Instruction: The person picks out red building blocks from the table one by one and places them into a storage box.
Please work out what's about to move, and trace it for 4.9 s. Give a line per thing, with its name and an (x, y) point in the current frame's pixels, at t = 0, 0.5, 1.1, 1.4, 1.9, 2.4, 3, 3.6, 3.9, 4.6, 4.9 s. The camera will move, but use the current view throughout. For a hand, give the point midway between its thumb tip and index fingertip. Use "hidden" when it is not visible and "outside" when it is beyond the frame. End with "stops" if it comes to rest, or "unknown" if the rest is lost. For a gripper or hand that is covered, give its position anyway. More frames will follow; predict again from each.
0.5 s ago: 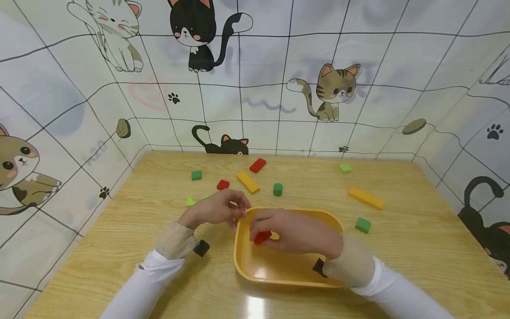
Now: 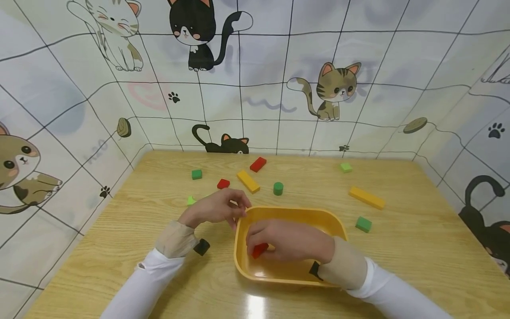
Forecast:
red cube block: (260, 250) (261, 259) (264, 264) stops
right hand: (257, 259) (260, 266) (263, 274) (264, 274) (263, 275) (257, 269) (262, 258) (283, 221) (303, 205) (329, 204) (332, 212)

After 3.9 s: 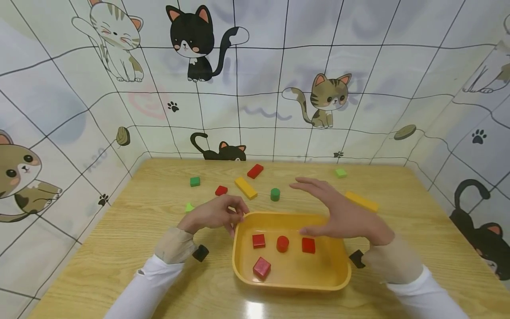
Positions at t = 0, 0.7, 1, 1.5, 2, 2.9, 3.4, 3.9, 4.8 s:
left hand: (248, 218) (249, 219) (249, 219) (249, 218) (250, 209) (239, 182) (233, 186) (229, 193) (231, 188)
right hand: (299, 209) (324, 208) (328, 216) (328, 220) stops

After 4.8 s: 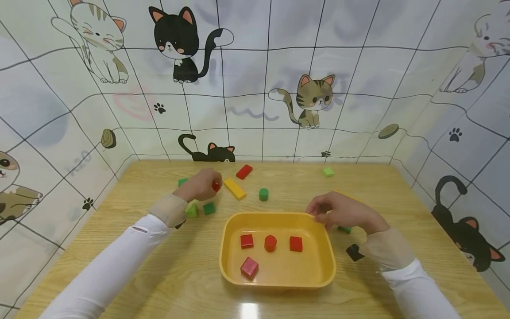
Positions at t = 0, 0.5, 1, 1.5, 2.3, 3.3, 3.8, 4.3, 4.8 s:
red square block: (216, 186) (233, 184) (262, 202) (286, 232) (282, 267) (278, 267) stops
left hand: (219, 189) (239, 189) (268, 209) (291, 241) (282, 272) (299, 275) (314, 232) (293, 178) (272, 159)

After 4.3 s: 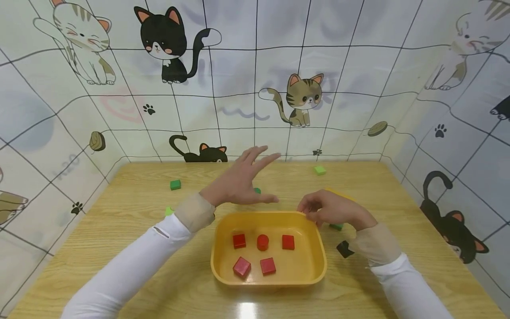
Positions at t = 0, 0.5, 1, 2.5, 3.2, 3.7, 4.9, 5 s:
long red rectangular block: (237, 171) (237, 171) (237, 171) (242, 168) (244, 161) (254, 165) (282, 203) (285, 210)
left hand: (283, 177) (263, 158) (254, 159) (245, 172) (246, 165) (257, 170) (284, 209) (287, 216)

